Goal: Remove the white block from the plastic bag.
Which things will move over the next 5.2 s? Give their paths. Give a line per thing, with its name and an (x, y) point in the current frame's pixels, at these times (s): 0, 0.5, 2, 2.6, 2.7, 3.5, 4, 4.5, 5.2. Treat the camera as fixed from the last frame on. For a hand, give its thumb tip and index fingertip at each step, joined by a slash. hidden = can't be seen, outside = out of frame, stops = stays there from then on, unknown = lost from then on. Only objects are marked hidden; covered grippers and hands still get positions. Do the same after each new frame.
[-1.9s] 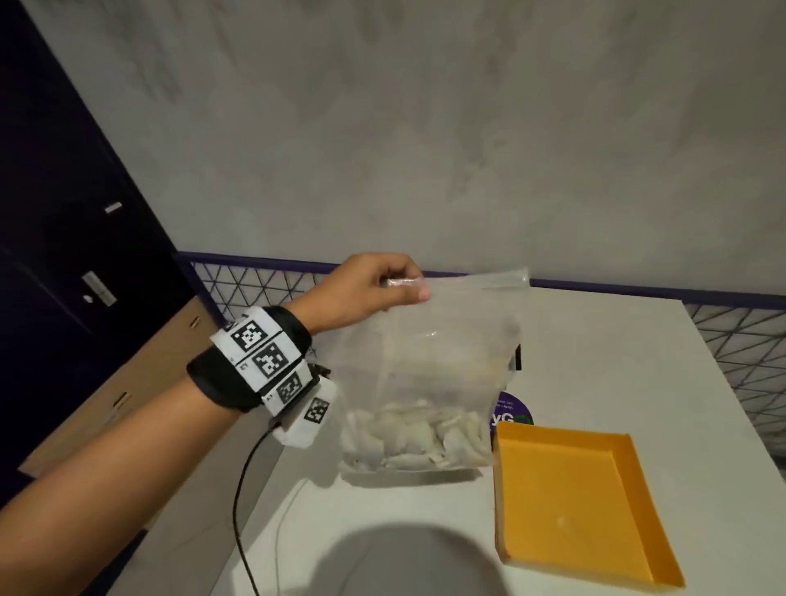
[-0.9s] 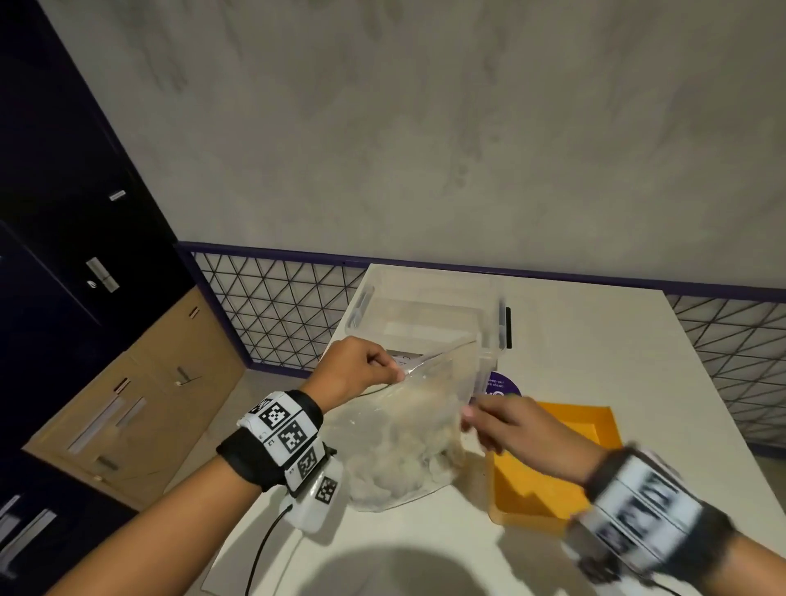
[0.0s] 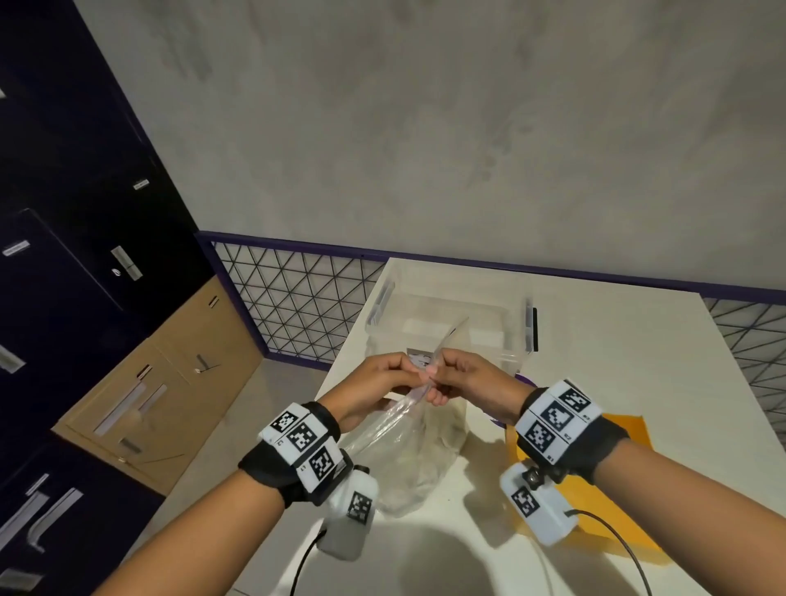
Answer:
clear plastic bag: (409, 445) (424, 419) (431, 442) (423, 438) (423, 442) (419, 435) (416, 434) (404, 435) (412, 439)
left hand: (427, 375)/(418, 376) (347, 379)/(339, 377) (361, 406)/(375, 412) (368, 419)/(373, 425) (358, 416)/(368, 416) (357, 425)/(374, 412) (406, 461)/(376, 398) (361, 451)/(365, 420) (357, 450)/(381, 443)
right hand: (424, 365)/(430, 377) (504, 358)/(513, 363) (477, 429)/(470, 434) (468, 405)/(448, 401) (456, 422)/(443, 426) (461, 417)/(435, 404) (449, 441)/(451, 402) (454, 424)/(457, 401) (452, 452)/(459, 401)

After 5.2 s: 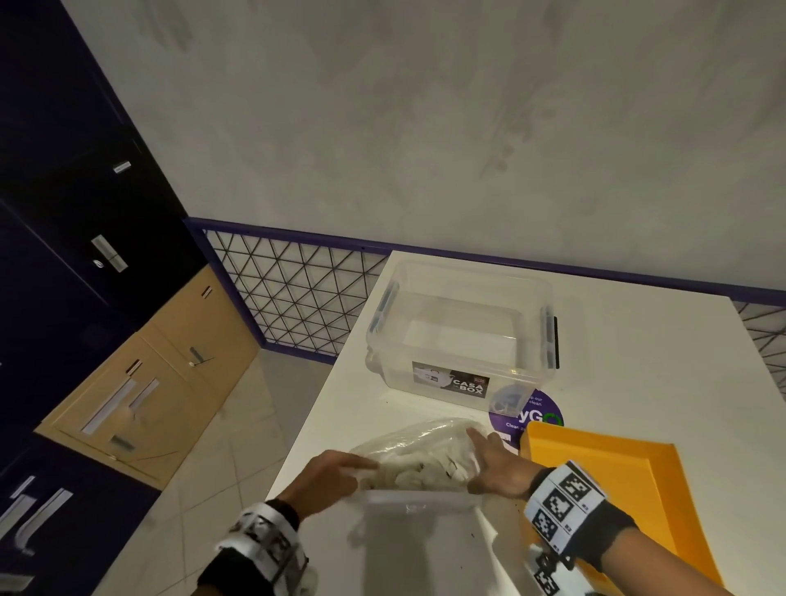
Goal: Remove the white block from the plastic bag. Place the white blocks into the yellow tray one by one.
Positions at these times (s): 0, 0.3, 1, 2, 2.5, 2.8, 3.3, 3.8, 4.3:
handful of white blocks: hidden hidden (440, 468) (443, 461) (446, 447) (431, 448) (417, 454) (471, 442) (522, 455)
left hand: (356, 482)/(383, 472) (366, 494)/(358, 450) (452, 494)/(439, 441) (445, 485)/(449, 466) (458, 474)/(456, 440) (448, 455)/(455, 439) (432, 441)/(438, 432) (497, 436)/(505, 424) (542, 438)/(555, 437)
right hand: (463, 485)/(470, 422) (458, 513)/(450, 437) (466, 507)/(469, 432) (463, 493)/(472, 418) (457, 486)/(458, 424) (466, 482)/(466, 421) (467, 463)/(456, 431) (492, 415)/(477, 405) (544, 432)/(545, 425)

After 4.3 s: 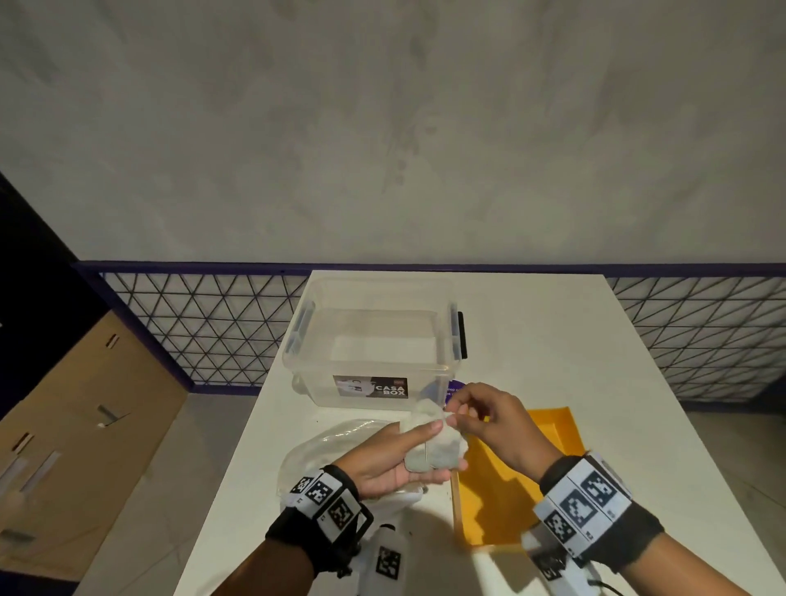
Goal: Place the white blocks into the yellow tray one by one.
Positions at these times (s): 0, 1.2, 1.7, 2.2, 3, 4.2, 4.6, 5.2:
handful of white blocks: (432, 442) (375, 444) (379, 444) (387, 445) (407, 438) (403, 429) stops
white block: hidden hidden hidden hidden (410, 416) (490, 425) stops
left hand: (446, 423)/(460, 420) (401, 428)/(404, 430) (394, 431)/(404, 432) (407, 436)/(414, 435) (428, 427)/(435, 418) (403, 411)/(421, 420) stops
right hand: (448, 417)/(447, 411) (462, 414)/(458, 411) (469, 412)/(468, 408) (470, 412)/(472, 397) (408, 410)/(405, 407) (491, 415)/(487, 409) stops

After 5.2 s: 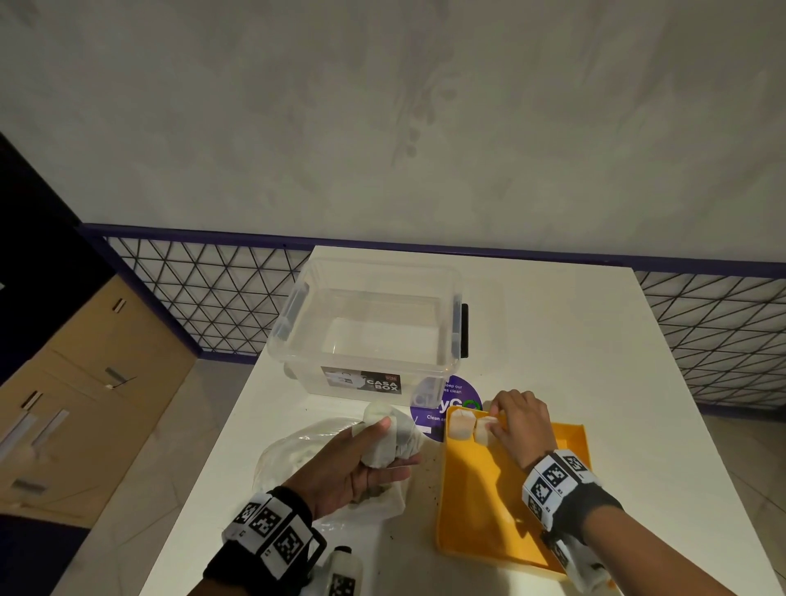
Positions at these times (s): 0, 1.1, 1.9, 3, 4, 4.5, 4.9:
handful of white blocks: (388, 436) (375, 452) (394, 445) stops
white block: hidden hidden (407, 425) (521, 435) (509, 439) stops
left hand: (391, 420)/(414, 427) (371, 406)/(410, 433) (401, 422)/(419, 422) (404, 423)/(418, 424) (401, 426)/(416, 428) (413, 437)/(423, 426) (413, 433)/(420, 422)
right hand: (489, 415)/(490, 407) (379, 443)/(374, 436) (409, 425)/(402, 412) (529, 425)/(520, 424) (516, 419)/(516, 415) (509, 407)/(507, 393) (397, 416)/(395, 399)

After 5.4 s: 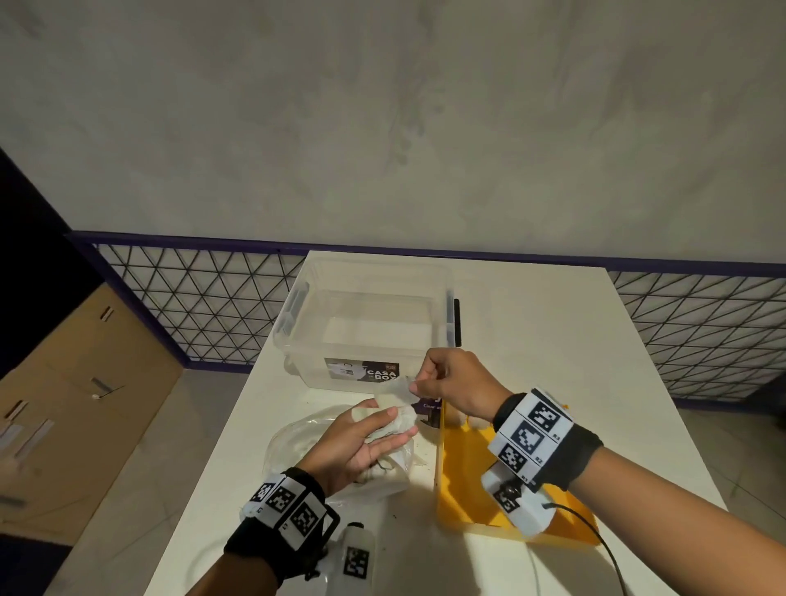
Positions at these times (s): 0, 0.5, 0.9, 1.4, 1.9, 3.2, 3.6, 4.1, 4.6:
handful of white blocks: (388, 424) (388, 424) (395, 424) (403, 422) (410, 425) (397, 418) (393, 422) (404, 421) (412, 418)
white block: (398, 391) (434, 388) (523, 400) (529, 427) (527, 422) hidden hidden (528, 418) (528, 418)
white block: hidden hidden hidden hidden hidden (394, 393) (422, 383) (517, 398) (550, 428)
left hand: (398, 410)/(405, 406) (396, 410)/(402, 405) (408, 408)/(411, 405) (413, 411)/(419, 407) (423, 420)/(429, 409) (404, 414)/(411, 395) (402, 423)/(408, 407) (417, 422)/(420, 407) (426, 419)/(429, 411)
right hand: (408, 388)/(418, 386) (444, 383)/(442, 372) (525, 386)/(518, 386) (530, 414)/(524, 409) (530, 407)/(522, 396) (397, 385)/(403, 377) (413, 371)/(424, 362) (525, 379)/(525, 380) (556, 416)/(550, 416)

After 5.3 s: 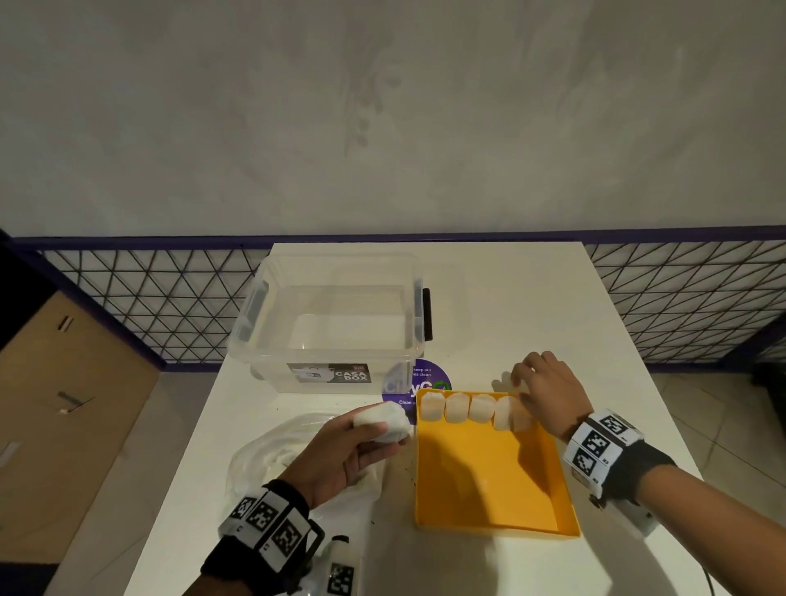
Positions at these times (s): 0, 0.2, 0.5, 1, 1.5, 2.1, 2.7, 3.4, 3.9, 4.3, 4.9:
handful of white blocks: (383, 421) (376, 415) (356, 422) (346, 433) hidden hidden hidden hidden hidden hidden hidden
white block: hidden hidden (366, 407) (364, 400) (442, 405) (431, 418) stops
white block: hidden hidden hidden hidden (347, 432) (347, 432) (354, 429) (353, 421) (340, 416) (451, 402) (459, 423)
left hand: (387, 424)/(398, 408) (380, 416)/(389, 406) (362, 416)/(373, 403) (352, 430)/(361, 411) (353, 435)/(361, 417) (349, 437)/(358, 417) (355, 429)/(364, 416) (350, 428)/(359, 413) (344, 431)/(350, 417) (409, 446)/(407, 437) (421, 448)/(416, 452)
right hand: (536, 425)/(526, 402) (448, 379)/(443, 373) (365, 405)/(372, 399) (369, 395)/(373, 384) (438, 388)/(437, 382) (424, 399)/(424, 391) (419, 388)/(421, 376) (364, 410)/(367, 402) (348, 398)/(347, 397) (451, 384)/(443, 379) (462, 395)/(454, 392)

